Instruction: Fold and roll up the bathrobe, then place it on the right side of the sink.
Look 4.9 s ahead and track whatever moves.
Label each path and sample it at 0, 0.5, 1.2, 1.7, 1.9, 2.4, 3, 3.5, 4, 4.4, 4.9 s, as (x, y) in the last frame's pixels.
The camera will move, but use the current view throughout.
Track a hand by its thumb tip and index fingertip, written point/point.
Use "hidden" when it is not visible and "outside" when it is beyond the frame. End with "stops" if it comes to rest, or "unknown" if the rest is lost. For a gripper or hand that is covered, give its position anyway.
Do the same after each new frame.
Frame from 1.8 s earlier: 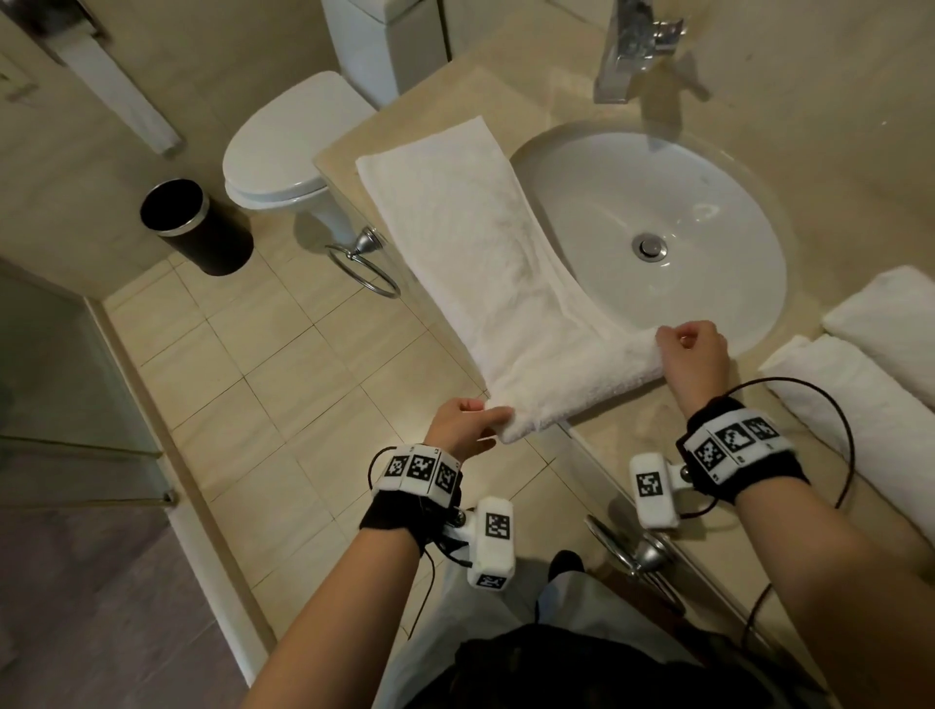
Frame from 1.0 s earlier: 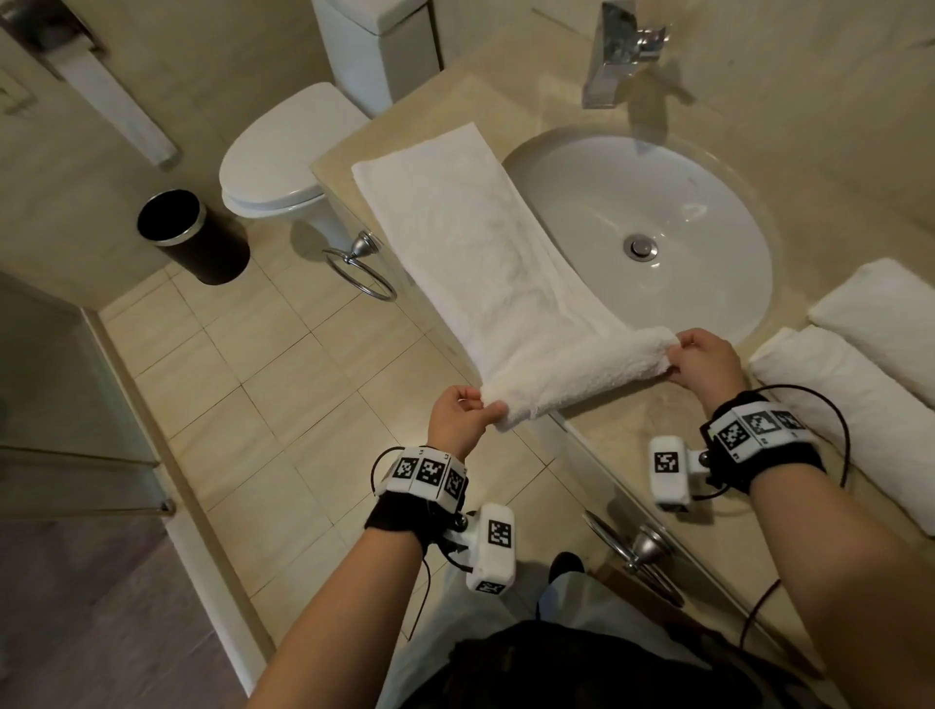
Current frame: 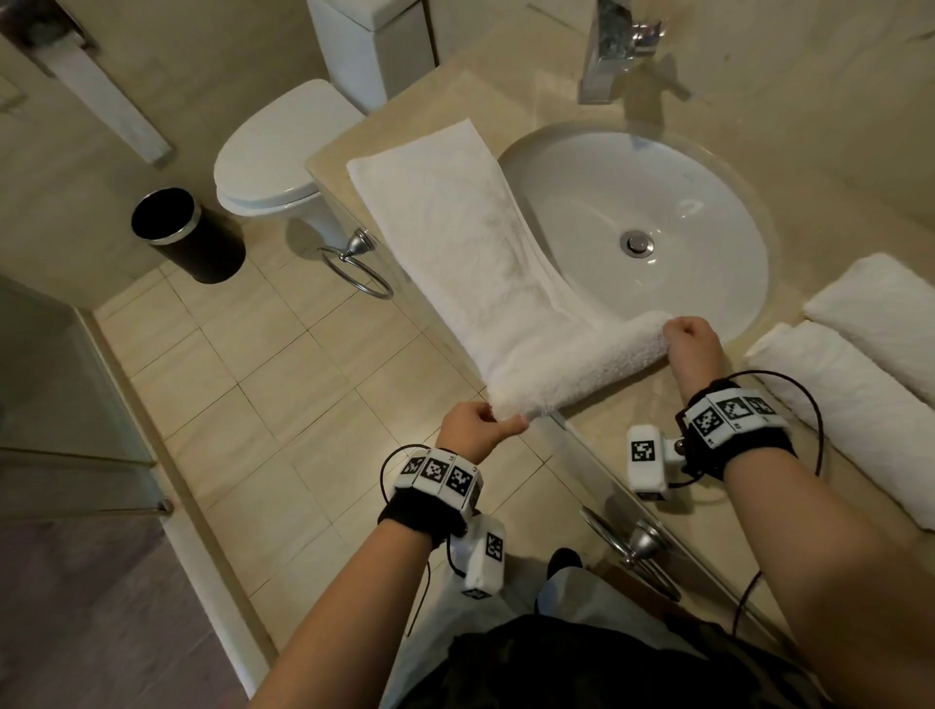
left hand: (525, 418)/(508, 423) (511, 409)/(504, 405) (511, 428)/(510, 412) (511, 427)/(503, 426) (533, 423)/(512, 427) (513, 408)/(508, 422) (493, 398)/(487, 397) (520, 420)/(509, 401) (505, 408)/(501, 399) (485, 399)/(486, 399) (481, 375)/(450, 367)
right hand: (673, 326)/(666, 331) (684, 321)/(669, 334) (679, 327)/(677, 327) (683, 328)/(684, 311) (616, 364)/(594, 343) (587, 395)/(587, 379) (580, 355)/(572, 356) (575, 362)/(583, 354) (607, 425)/(576, 381) (564, 376)/(562, 363) (575, 361)/(551, 341)

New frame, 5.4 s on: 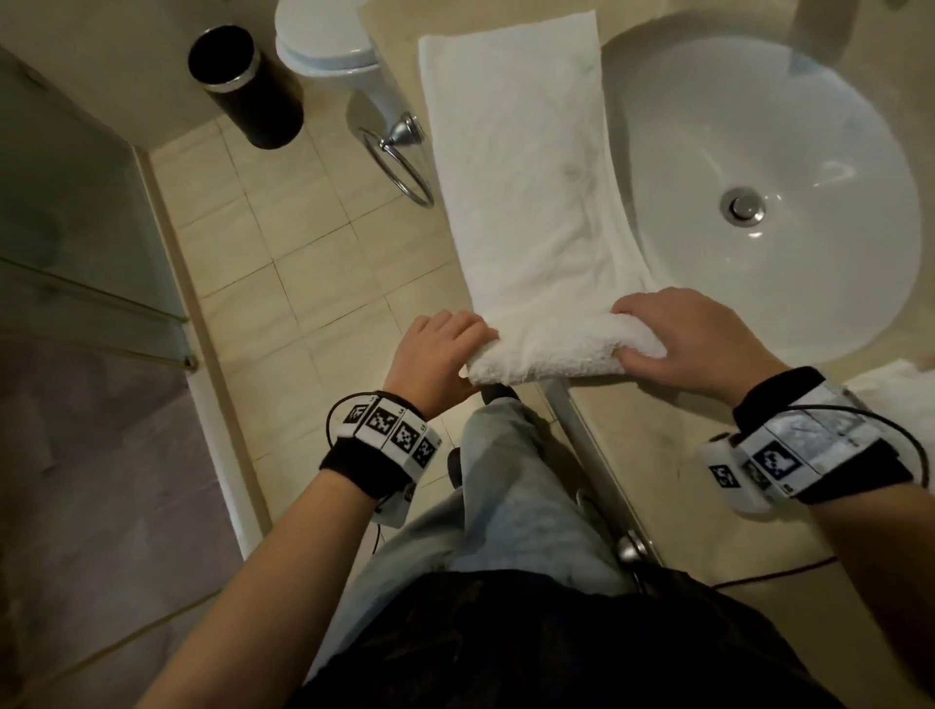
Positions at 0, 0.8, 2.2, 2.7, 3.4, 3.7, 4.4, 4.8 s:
white terry towel (bathrobe): (532, 215) (532, 218) (539, 224) (539, 226) (535, 227) (535, 239) (536, 232) (537, 225)
left hand: (486, 387)/(490, 337) (474, 371)/(463, 379) (508, 375)/(474, 310) (486, 370)/(501, 332) (513, 376)/(518, 324) (512, 393)/(501, 350) (505, 357)/(507, 346) (503, 324)/(509, 327)
right hand: (616, 351)/(614, 322) (632, 341)/(626, 319) (672, 360)/(721, 335) (735, 327)/(738, 323) (664, 379)/(619, 327) (651, 355)/(626, 335) (643, 324)/(643, 291) (658, 280)/(671, 257)

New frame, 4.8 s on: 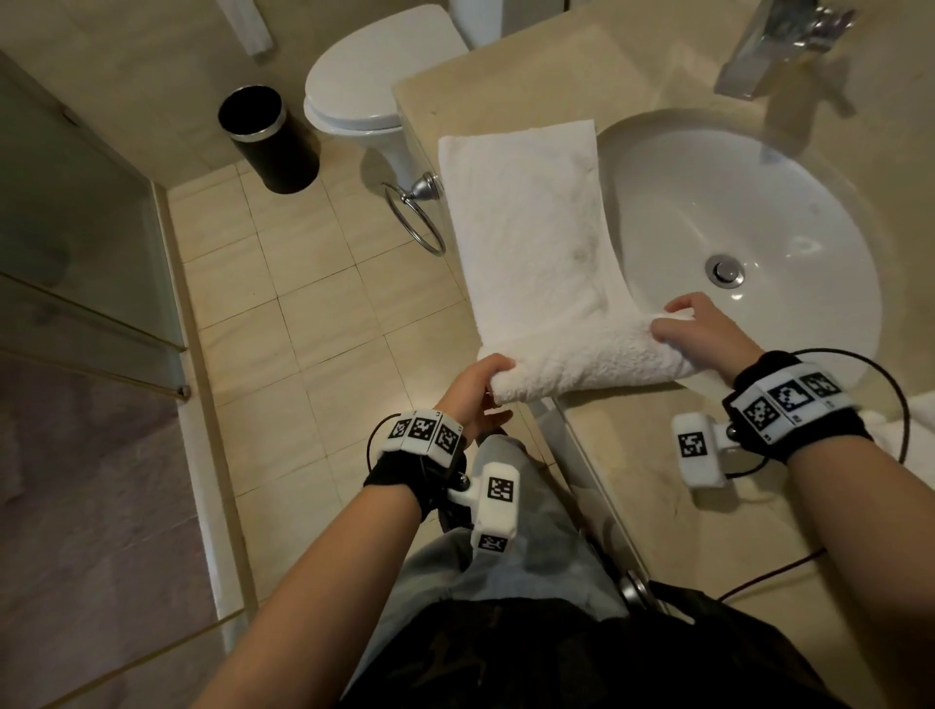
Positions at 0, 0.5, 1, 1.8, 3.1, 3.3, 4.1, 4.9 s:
left hand: (514, 363)/(518, 366) (510, 342)/(515, 351) (501, 345)/(501, 350) (506, 349)/(474, 310) (490, 368)/(477, 374) (486, 374)/(477, 380) (504, 380)/(489, 385) (524, 379)/(491, 309)
right hand: (654, 330)/(665, 310) (639, 307)/(658, 292) (577, 379)/(561, 340) (630, 342)/(641, 297) (689, 340)/(704, 339) (681, 349)/(686, 356) (689, 343)/(684, 346) (621, 367)/(597, 307)

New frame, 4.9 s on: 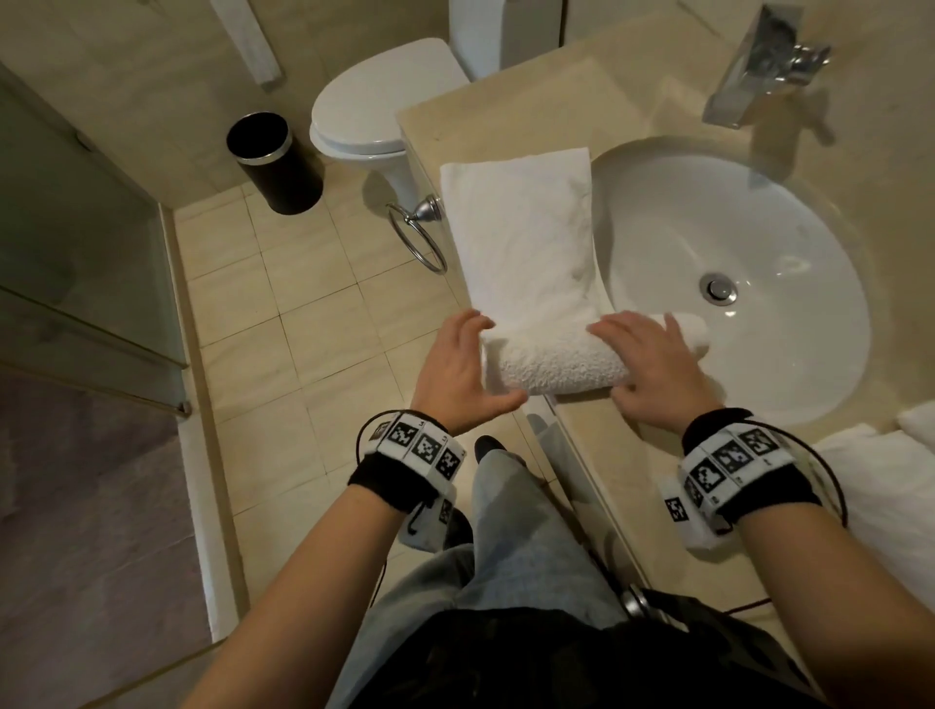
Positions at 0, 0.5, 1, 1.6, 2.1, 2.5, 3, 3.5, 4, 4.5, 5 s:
white terry towel (bathrobe): (541, 287) (543, 294) (545, 317) (544, 310) (538, 307) (541, 308) (545, 313) (553, 353) (552, 344) (557, 338) (564, 333)
left hand: (526, 392)/(494, 324) (514, 404)/(520, 360) (520, 424)/(517, 387) (508, 386)/(504, 380) (495, 380)/(483, 363) (495, 375)/(503, 375) (490, 369)/(505, 373) (510, 377)/(524, 371) (497, 345)/(511, 361) (517, 354)/(504, 340) (515, 340)/(504, 342)
right hand: (619, 381)/(595, 323) (607, 374)/(580, 342) (612, 388)/(596, 369) (610, 355)/(605, 339) (585, 314)/(590, 295) (581, 357)/(574, 332) (588, 351)/(568, 330) (620, 391)/(597, 372) (621, 368)/(597, 350) (610, 348)/(620, 310) (616, 407)/(605, 351)

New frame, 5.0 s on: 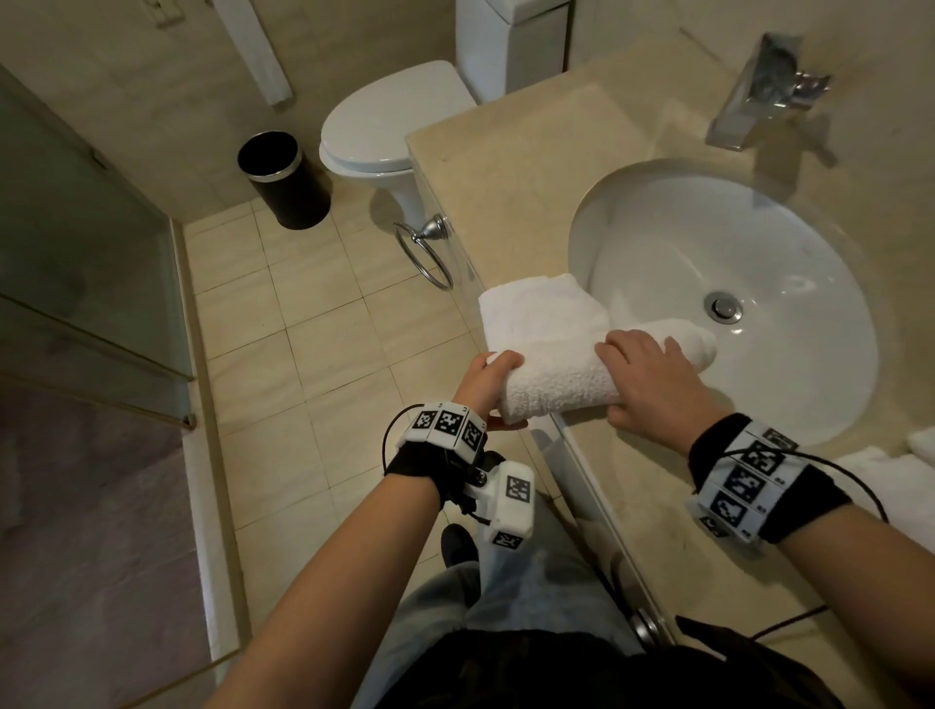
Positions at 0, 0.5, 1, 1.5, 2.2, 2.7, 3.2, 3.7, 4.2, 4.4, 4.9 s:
white terry towel (bathrobe): (570, 352) (568, 343) (558, 328) (573, 324) (552, 301) (546, 292) (553, 282) (532, 189) (522, 202) (521, 199) (523, 185)
left hand: (521, 359)/(510, 361) (494, 340)/(506, 348) (519, 339)/(492, 339) (517, 329)/(499, 339) (489, 288)/(468, 283) (527, 329)/(519, 269) (513, 299)/(527, 258) (492, 175)/(518, 155) (496, 207)/(549, 177) (492, 211)/(550, 184) (522, 244)/(584, 220)
right hand: (623, 427)/(611, 371) (585, 360)/(581, 334) (568, 327)/(569, 313) (578, 360)/(581, 310) (552, 304)/(552, 281) (555, 301)/(547, 272) (575, 288)/(573, 295) (527, 204)/(561, 193) (508, 196)/(542, 211) (536, 230)/(554, 231) (563, 248)/(554, 253)

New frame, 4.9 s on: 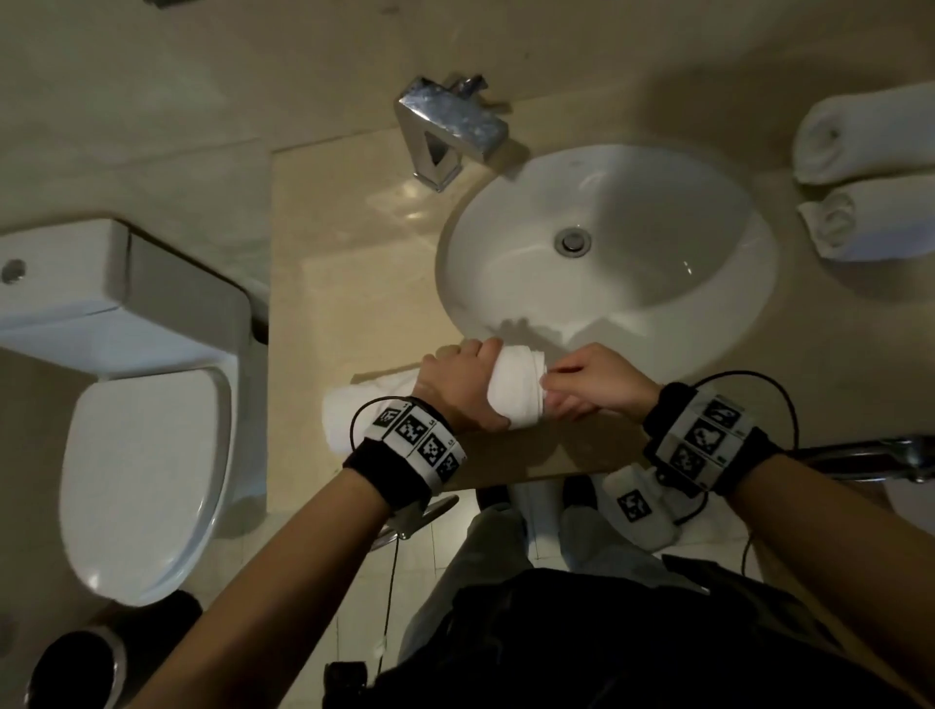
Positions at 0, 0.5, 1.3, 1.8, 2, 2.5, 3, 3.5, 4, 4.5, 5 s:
white terry towel (bathrobe): (435, 395) (453, 392) (466, 395) (515, 331) (537, 318) (572, 352) (570, 398) (585, 397) (586, 401) (573, 402) (568, 405)
left hand: (511, 422)/(496, 342) (483, 428)/(469, 341) (515, 410)/(493, 351) (554, 324)/(496, 275) (538, 268)/(474, 256) (515, 358)/(477, 341) (505, 399)/(461, 375) (495, 394)/(473, 355) (524, 425)/(507, 387) (508, 409)/(487, 338) (505, 457)/(503, 400)
right hand: (544, 383)/(546, 395) (535, 380)/(554, 392) (544, 327)/(563, 351) (568, 302)/(559, 275) (544, 368)/(535, 301) (606, 368)/(566, 315) (617, 431)/(601, 370) (667, 412)/(666, 380) (672, 393)/(662, 390) (635, 405)/(621, 362) (662, 442)/(628, 407)

